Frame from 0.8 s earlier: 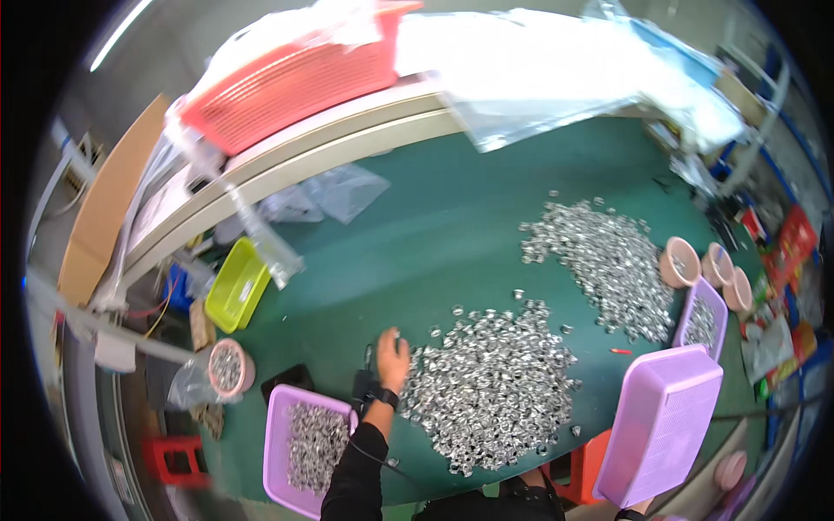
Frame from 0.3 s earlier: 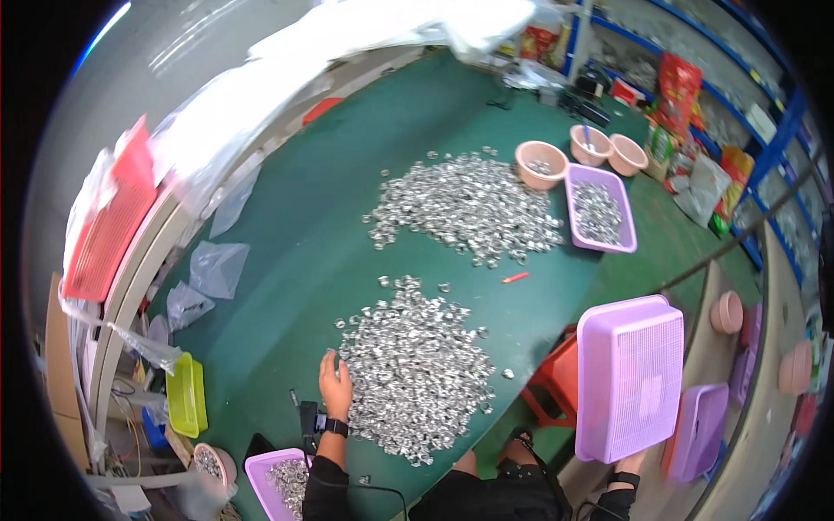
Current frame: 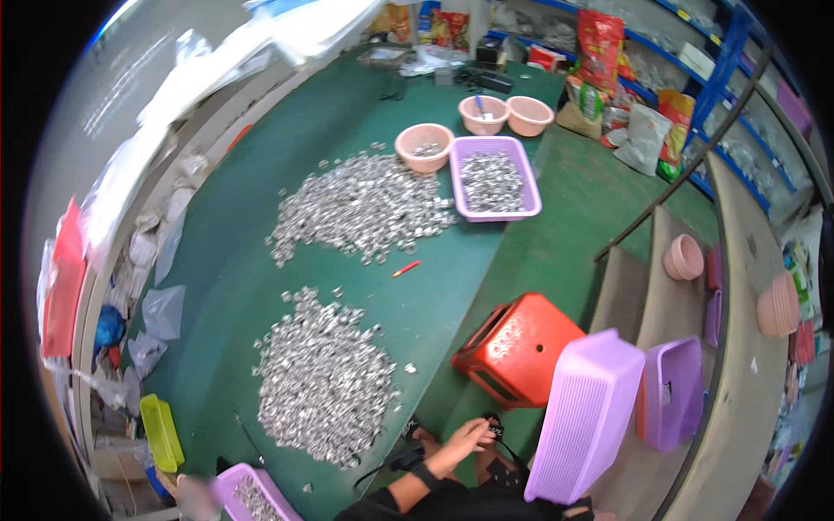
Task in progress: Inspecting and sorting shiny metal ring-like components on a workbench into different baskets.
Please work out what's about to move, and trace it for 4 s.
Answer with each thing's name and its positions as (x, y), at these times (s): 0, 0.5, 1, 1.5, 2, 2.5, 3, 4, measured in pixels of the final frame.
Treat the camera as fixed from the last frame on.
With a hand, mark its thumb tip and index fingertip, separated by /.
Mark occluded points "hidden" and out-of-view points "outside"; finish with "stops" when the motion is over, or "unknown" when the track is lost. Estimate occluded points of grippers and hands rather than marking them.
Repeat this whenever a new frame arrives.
empty purple plastic basket: (584, 415) (584, 513) (552, 500) (443, 492) (303, 466) (192, 429) (206, 435) (491, 340)
red plastic stool: (521, 349) (537, 343) (490, 396) (490, 396) (488, 396) (487, 397) (503, 411) (440, 444)
left hand: (483, 425)/(482, 418) (503, 370)/(491, 370) (461, 440)/(446, 442) (328, 481)/(375, 473) (243, 491)/(264, 477) (220, 509)/(218, 489) (238, 501)/(231, 492) (461, 426)/(449, 403)
right hand: (626, 420)/(614, 408) (605, 476)/(594, 469) (595, 479)/(579, 470) (577, 490)/(547, 491) outside/(415, 491) (497, 365)/(514, 339) (519, 338)/(516, 335) (577, 267)/(549, 272)

